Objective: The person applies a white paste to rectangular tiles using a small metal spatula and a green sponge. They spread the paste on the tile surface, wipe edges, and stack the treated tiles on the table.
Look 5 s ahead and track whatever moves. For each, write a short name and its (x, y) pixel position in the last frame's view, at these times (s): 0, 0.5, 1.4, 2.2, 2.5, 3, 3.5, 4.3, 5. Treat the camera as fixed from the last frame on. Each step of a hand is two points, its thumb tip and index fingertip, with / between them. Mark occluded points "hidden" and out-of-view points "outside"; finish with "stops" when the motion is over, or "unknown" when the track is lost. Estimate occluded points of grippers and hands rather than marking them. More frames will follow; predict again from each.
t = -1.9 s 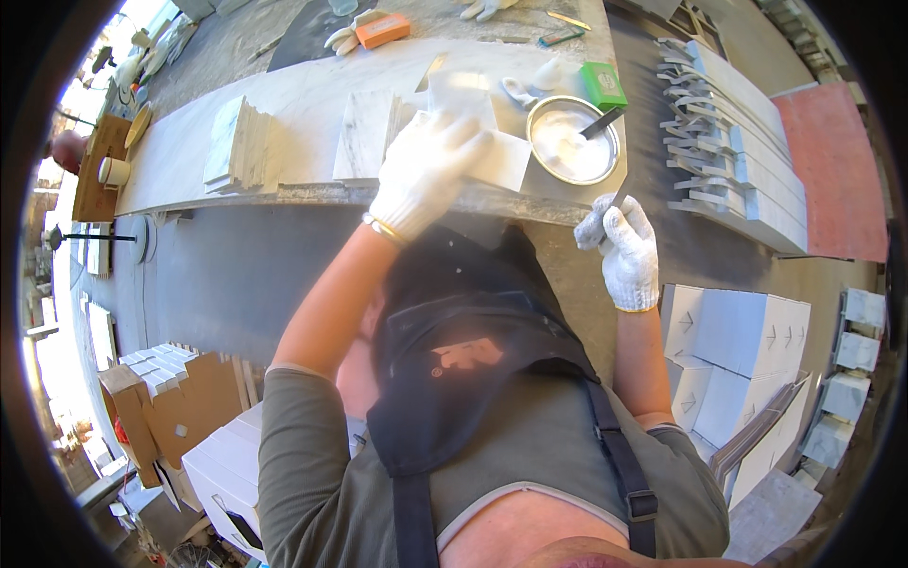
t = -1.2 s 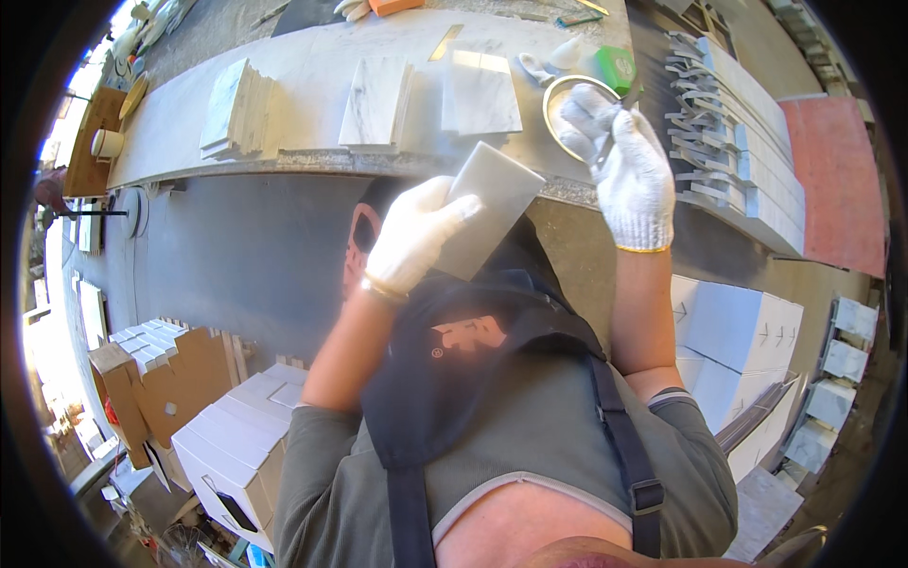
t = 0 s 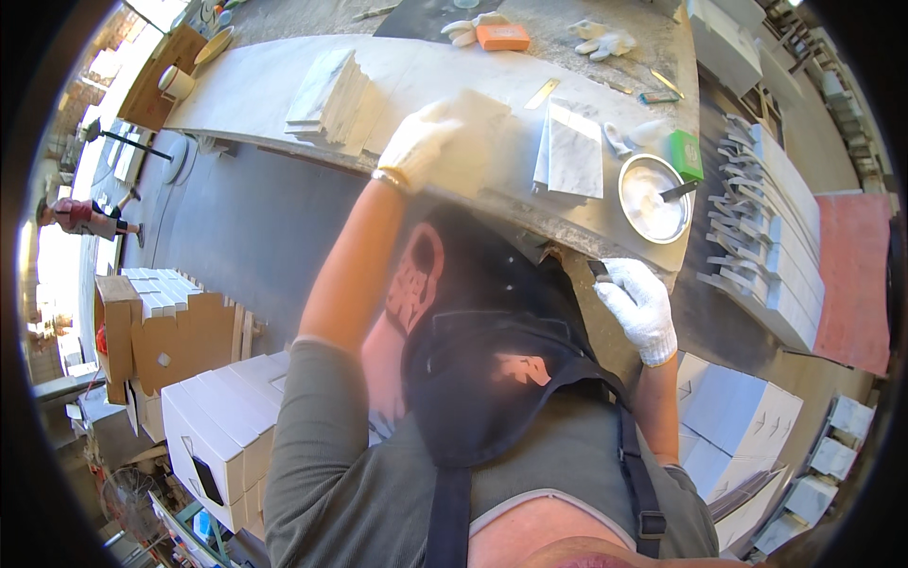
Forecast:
white marble tile: (468, 142) (469, 132) (466, 133) (466, 133) (466, 133) (466, 133) (466, 133) (480, 136) (524, 233)
small metal scraper blade: (599, 270) (608, 273) (614, 277) (633, 241) (619, 195) (617, 190) (626, 201) (628, 203) (601, 185)
left hand: (460, 124)/(463, 114) (467, 122)/(443, 99) (566, 154)/(549, 115) (558, 218)/(563, 188) (520, 192)/(518, 179) (540, 196)/(551, 197) (554, 227)/(562, 214) (502, 158)/(469, 101) (491, 271)/(519, 195)
right hand: (603, 293)/(607, 275) (607, 295)/(613, 284) (610, 297)/(616, 286) (621, 255)/(613, 255) (609, 207)/(596, 205) (613, 211)/(607, 207) (625, 225)/(619, 220) (628, 227)/(621, 219) (590, 221)/(593, 189)

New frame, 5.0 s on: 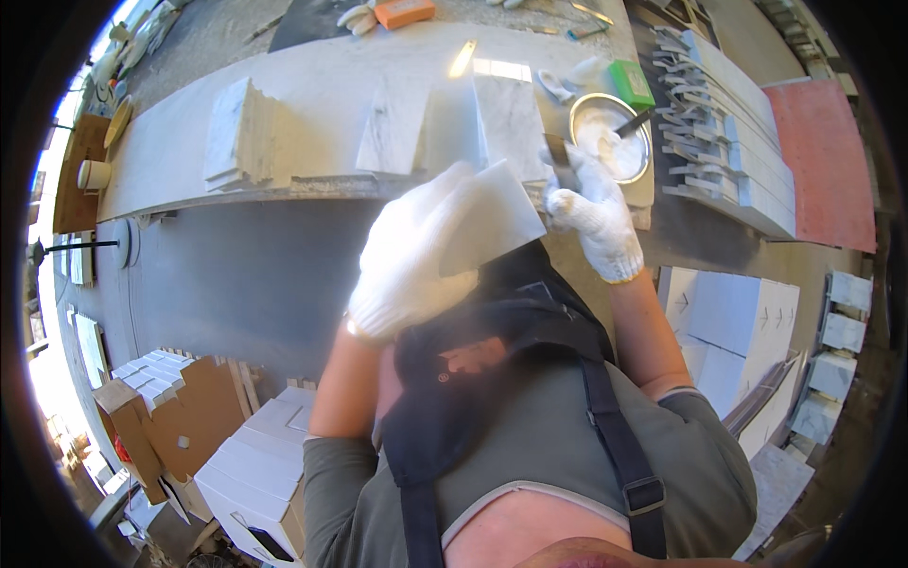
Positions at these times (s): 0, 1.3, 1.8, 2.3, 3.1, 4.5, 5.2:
white marble tile: (485, 220) (515, 269) (534, 250) (526, 125) (526, 164) (525, 157) (536, 128)
small metal scraper blade: (558, 153) (621, 140) (619, 155) (624, 167) stops
green sponge block: (630, 85) (630, 85) (630, 85) (627, 83) (619, 180) (595, 213) (578, 196)
left hand: (462, 268)/(469, 182) (478, 311)/(511, 257) (497, 291)/(534, 233) (502, 167)/(539, 124) (525, 147)/(530, 126) (522, 148)/(530, 133) (530, 131)/(525, 94)
right hand: (553, 191)/(545, 150) (620, 153)/(621, 133) (617, 157)/(620, 153) (625, 79)/(638, 70) (618, 194)/(642, 143) (596, 225)/(612, 177) (579, 202)/(580, 157)

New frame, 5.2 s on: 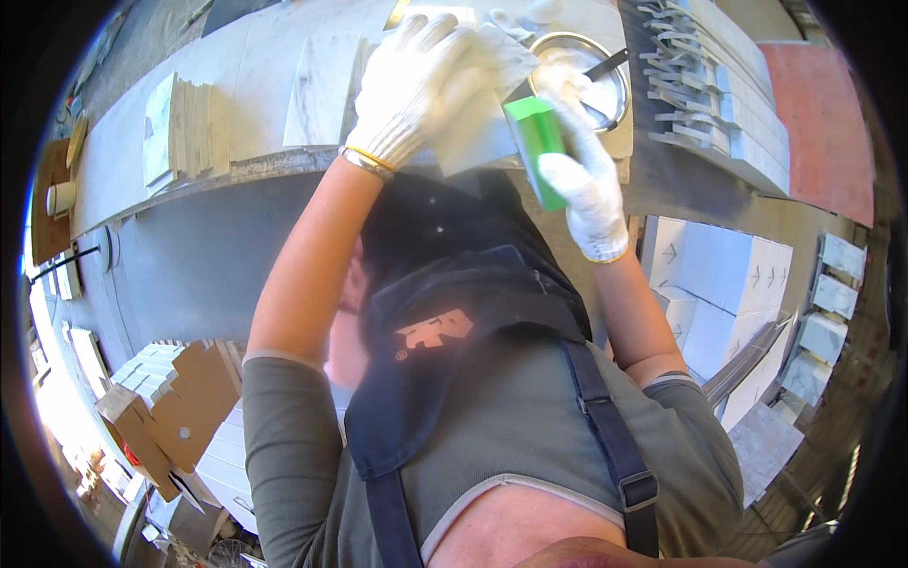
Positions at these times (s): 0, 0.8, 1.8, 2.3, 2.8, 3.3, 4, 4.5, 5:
white marble tile: (482, 74) (483, 74) (480, 70) (476, 69) (472, 63) (462, 64) (460, 71) (464, 80) (455, 91)
green sponge block: (538, 149) (527, 152) (529, 155) (524, 150) (527, 165) (558, 169) (553, 165) (599, 157) (596, 160)
left hand: (475, 78)/(469, 37) (479, 76)/(476, 34) (478, 77)/(473, 35) (476, 76)/(470, 36) (477, 78)/(472, 33) (492, 197)/(503, 96) (454, 148)/(492, 87) (420, 96)/(457, 35) (330, 71)/(357, 41)
right hand: (535, 158)/(539, 105) (523, 163)/(541, 111) (523, 174)/(543, 113) (520, 163)/(539, 109) (522, 161)/(538, 121) (563, 166)/(565, 135) (562, 172)/(566, 125) (613, 160)/(611, 122) (610, 159)/(607, 125)

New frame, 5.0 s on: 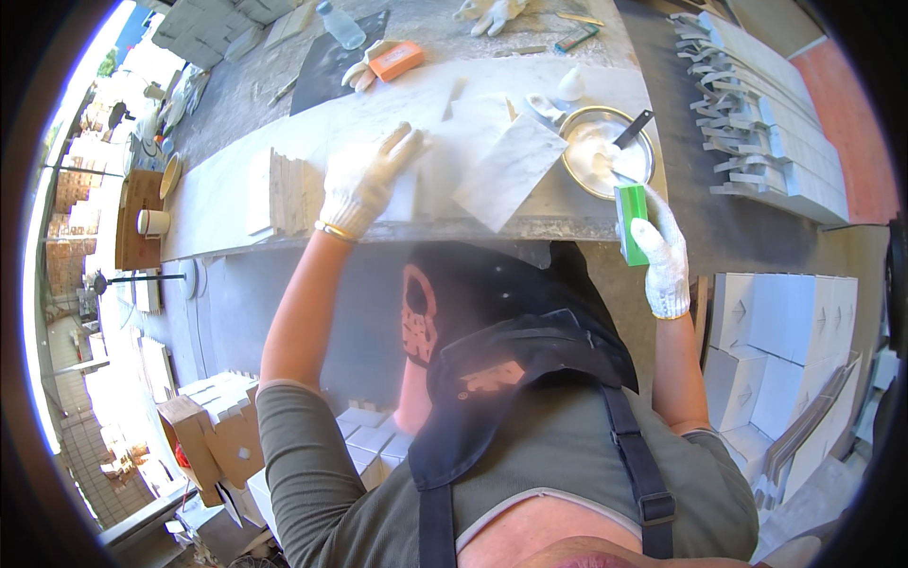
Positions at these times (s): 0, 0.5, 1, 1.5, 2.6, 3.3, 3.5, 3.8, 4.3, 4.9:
white marble tile: (508, 172) (508, 172) (508, 172) (517, 164) (540, 149) (582, 184) (572, 216) (554, 292) (563, 292) (564, 281)
green sponge block: (633, 223) (629, 224) (628, 225) (623, 223) (631, 73) (620, 81) stops
left hand: (401, 160)/(420, 135) (436, 171)/(418, 122) (432, 145)/(391, 117) (531, 192)/(505, 140) (545, 202)/(537, 150) (572, 241)/(527, 170) (560, 284)/(517, 212) (543, 308)/(549, 283) (554, 315)/(557, 283) (523, 286)/(538, 270)
right hand: (639, 221)/(640, 189) (634, 221)/(635, 188) (634, 222)/(635, 190) (627, 217)/(625, 186) (626, 59)/(624, 46) (592, 180)/(583, 143) (586, 220)/(568, 186) (577, 227)/(559, 227) (553, 239)/(553, 212) (589, 276)/(576, 260)

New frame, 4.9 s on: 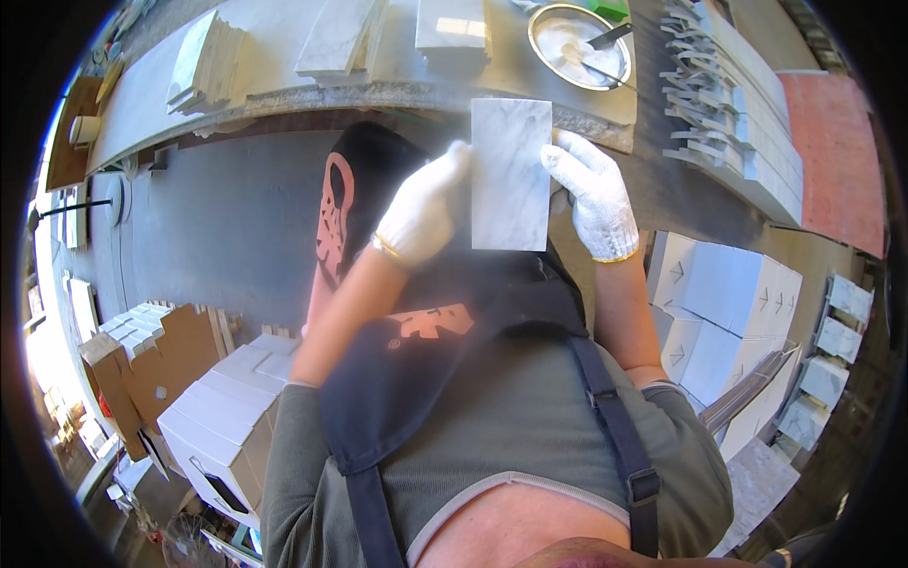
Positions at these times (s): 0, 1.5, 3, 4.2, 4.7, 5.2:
white marble tile: (509, 175) (493, 153) (485, 159) (337, 30) (339, 29) (347, 25)
left hand: (465, 161)/(483, 153) (454, 148)/(486, 131) (418, 125)/(483, 138) (311, 26)/(321, 21) (347, 26)/(303, 4) (373, 65)/(318, 10)
right hand: (548, 150)/(533, 139) (528, 149)/(531, 107) (521, 189)/(508, 186) (537, 169)/(521, 163) (552, 170)/(537, 164) (550, 174)/(534, 168)

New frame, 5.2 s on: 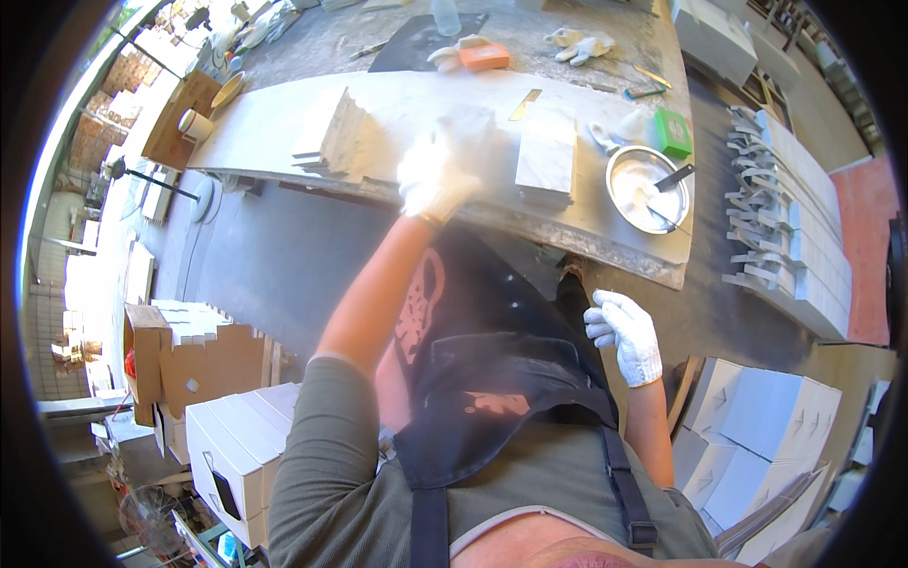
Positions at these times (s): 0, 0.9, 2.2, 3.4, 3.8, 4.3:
white marble tile: (546, 156) (543, 153) (554, 203) (491, 217) (451, 138) (470, 136)
left hand: (477, 182)/(437, 118) (584, 160)/(588, 129) (523, 228)/(536, 228) (462, 206)/(471, 190) (434, 107)/(440, 110) (494, 162)/(492, 148)
right hand: (609, 305)/(597, 297) (606, 306)/(594, 298) (582, 239)/(561, 233) (588, 298)/(571, 300) (594, 301)/(576, 300) (584, 260)/(583, 236)

